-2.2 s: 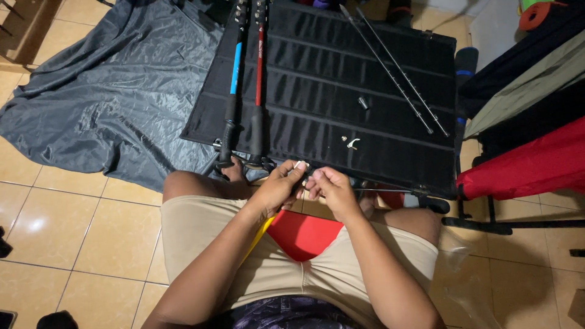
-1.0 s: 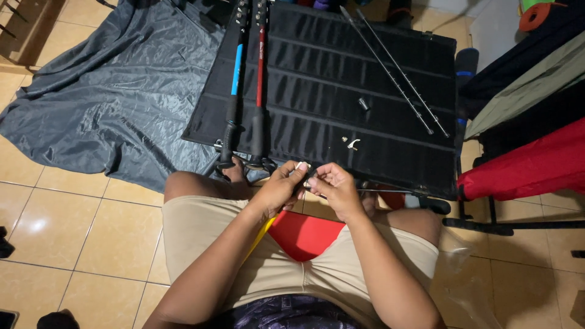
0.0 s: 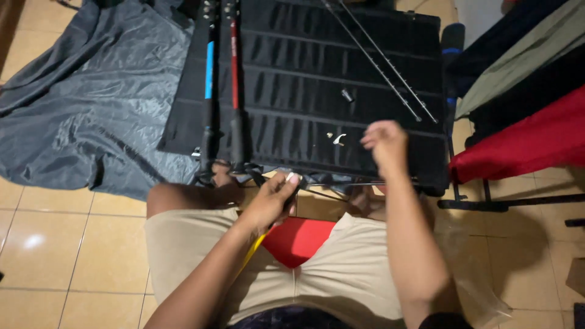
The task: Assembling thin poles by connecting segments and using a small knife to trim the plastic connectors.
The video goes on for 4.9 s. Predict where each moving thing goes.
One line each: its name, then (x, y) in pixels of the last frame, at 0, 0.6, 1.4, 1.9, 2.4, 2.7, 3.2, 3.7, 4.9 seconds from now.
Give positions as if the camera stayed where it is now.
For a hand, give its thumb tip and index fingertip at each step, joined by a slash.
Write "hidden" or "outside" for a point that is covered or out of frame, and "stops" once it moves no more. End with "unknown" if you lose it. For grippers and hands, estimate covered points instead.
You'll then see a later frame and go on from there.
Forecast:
yellow and black trekking pole: (261, 238) (281, 240) (266, 244) (254, 261) (257, 264) (258, 265) (257, 264) (253, 262) (253, 259)
black middle pole segment with clamp collar: (386, 57) (382, 50) (417, 58) (389, 117) (398, 124) (395, 116) (386, 117) (361, 130) (323, 171)
left hand: (296, 176)/(301, 183) (325, 192)/(318, 203) (307, 185)/(309, 190) (293, 199)/(300, 203) (296, 202)/(304, 207) (299, 204)/(311, 203) (296, 204)/(307, 202) (292, 200)/(303, 198) (289, 197)/(300, 197)
right hand: (375, 131)/(370, 129) (419, 114)/(419, 104) (373, 124)/(370, 115) (336, 155)/(334, 151) (339, 162)/(337, 154) (332, 167)/(330, 161) (349, 157)/(337, 145) (327, 164)/(317, 159) (335, 163)/(333, 139)

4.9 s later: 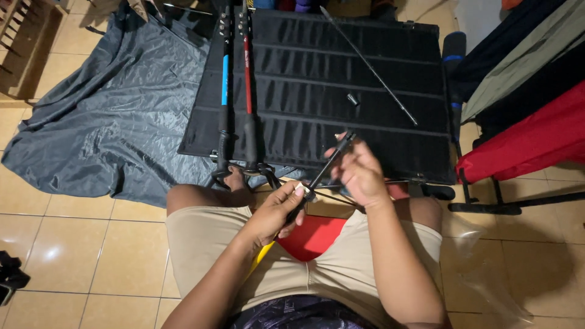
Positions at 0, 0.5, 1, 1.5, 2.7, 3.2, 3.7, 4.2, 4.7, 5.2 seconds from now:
yellow and black trekking pole: (269, 245) (269, 242) (268, 242) (262, 235) stops
black middle pole segment with clamp collar: (332, 161) (317, 178) (315, 179) (300, 172) stops
left hand: (301, 188)/(311, 188) (301, 185)/(310, 192) (299, 185)/(307, 190) (285, 176)/(293, 180) (287, 177)/(295, 179) (285, 176)/(293, 178) (288, 178)/(296, 189) stops
right hand: (343, 158)/(341, 136) (323, 176)/(323, 161) (321, 179)/(321, 164) (294, 194)/(300, 188) (303, 187)/(302, 191) (294, 190)/(299, 186) (302, 182)/(301, 195) (300, 187)/(300, 190) (300, 185)/(297, 194) (303, 190)/(300, 191)

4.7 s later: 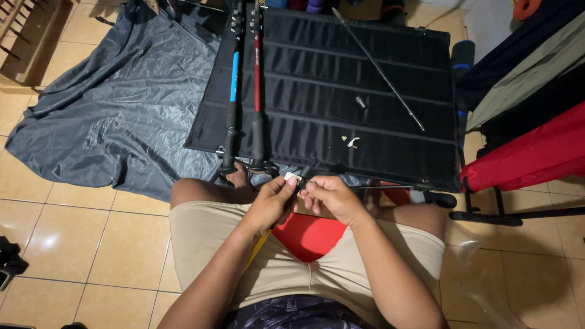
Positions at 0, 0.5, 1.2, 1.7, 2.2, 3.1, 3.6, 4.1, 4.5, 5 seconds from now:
black middle pole segment with clamp collar: (306, 172) (307, 173) (317, 177) (309, 171) stops
left hand: (295, 177)/(301, 189) (295, 177)/(301, 190) (304, 179)/(307, 203) (296, 182)/(296, 181) stops
right hand: (306, 185)/(303, 194) (308, 190)/(306, 192) (316, 198)/(302, 182) (304, 188)/(307, 190) (306, 182)/(302, 196) (307, 183)/(303, 190) (301, 193)/(303, 188) (305, 181)/(301, 194) (303, 190)/(307, 187) (306, 183)/(305, 193)

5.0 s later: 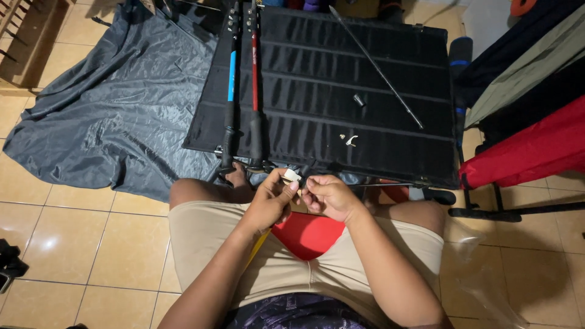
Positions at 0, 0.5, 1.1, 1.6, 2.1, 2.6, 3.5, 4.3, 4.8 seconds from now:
yellow and black trekking pole: (265, 235) (265, 234) (265, 235) (266, 236) (276, 242) (265, 238) (265, 232) stops
black middle pole segment with clamp collar: (305, 171) (304, 169) (305, 170) (307, 171) (325, 181) (310, 168) (305, 167) (302, 166) (306, 167)
left hand: (297, 182)/(297, 176) (294, 181)/(294, 174) (296, 183)/(296, 176) (293, 173)/(304, 194) (308, 175)/(312, 210) (291, 171)/(301, 195) (283, 169)/(293, 184) stops
right hand: (306, 182)/(304, 191) (300, 190)/(304, 186) (303, 188)/(303, 192) (304, 186)/(304, 197) (325, 202)/(296, 172) (297, 190)/(295, 179) (304, 183)/(303, 184) stops

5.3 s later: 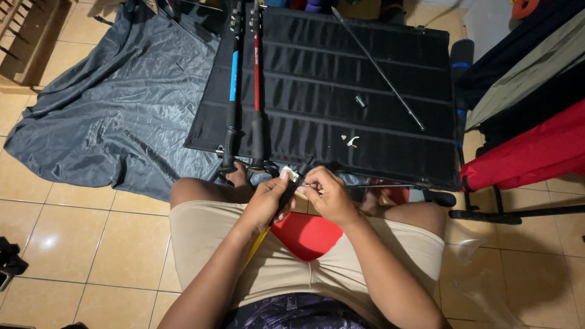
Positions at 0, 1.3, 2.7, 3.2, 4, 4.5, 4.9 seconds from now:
yellow and black trekking pole: (265, 233) (270, 236) (284, 213) (285, 216) (289, 207) (292, 207) (292, 211)
black middle pole segment with clamp collar: (304, 168) (315, 172) (319, 167) (317, 171) (320, 164) (330, 171) (329, 169)
thin pole segment with pointed tip: (378, 69) (378, 69) (378, 69) (378, 69) (378, 69) (380, 56) (391, 58)
white curved plastic clamp lever: (353, 141) (353, 141) (351, 137) (330, 144) (327, 145) (334, 147) (335, 147)
left hand: (283, 173)/(293, 193) (299, 173)/(307, 195) (322, 174)/(319, 178) (323, 175)/(322, 182) (330, 161)/(327, 170) (329, 168)/(329, 175) (325, 164)/(326, 174)
right hand: (302, 187)/(307, 183) (306, 186)/(301, 177) (352, 148)/(352, 139) (326, 164)/(324, 155) (323, 165)/(321, 157) (405, 121)/(412, 106) (399, 129)/(397, 121)

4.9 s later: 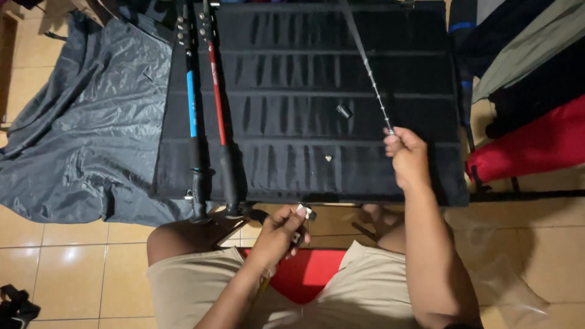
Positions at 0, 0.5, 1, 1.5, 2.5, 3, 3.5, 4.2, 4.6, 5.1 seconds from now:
yellow and black trekking pole: (269, 276) (253, 306) outside (261, 322) (258, 323) (255, 323) (249, 316) (244, 308) stops
black middle pole segment with clamp collar: (308, 215) (293, 243) (293, 268) (301, 263) (297, 267) (292, 264) (283, 256) (276, 245) (270, 244) (271, 243)
thin pole segment with pointed tip: (367, 66) (367, 132) (393, 192) (391, 171) (341, 212) (314, 244) (290, 254) (282, 243) (273, 240) (274, 235)
white curved plastic clamp lever: (303, 210) (287, 250) (286, 290) (303, 281) (297, 284) (290, 281) (274, 271) (261, 259) (254, 258) (254, 253)
small metal thumb nut: (328, 158) (328, 158) (328, 158) (328, 158) (328, 158) (328, 158) (328, 158) (314, 194) (288, 237) (279, 247)
left hand: (303, 210)/(305, 221) (288, 230)/(300, 230) (287, 256)/(304, 249) (299, 249)/(308, 250) (294, 252)/(302, 256) (289, 251)/(296, 252) (279, 245)/(285, 246) (268, 235)/(280, 229) (262, 232)/(274, 227) (263, 230)/(274, 224)
right hand: (389, 139)/(387, 130) (349, 163)/(343, 152) (369, 185)/(366, 175) (315, 232)/(309, 227) (360, 188)/(344, 173) (306, 233)/(303, 224) (338, 171)/(342, 159) (316, 189)/(315, 182) (288, 238)/(290, 228) (285, 244)/(287, 238)

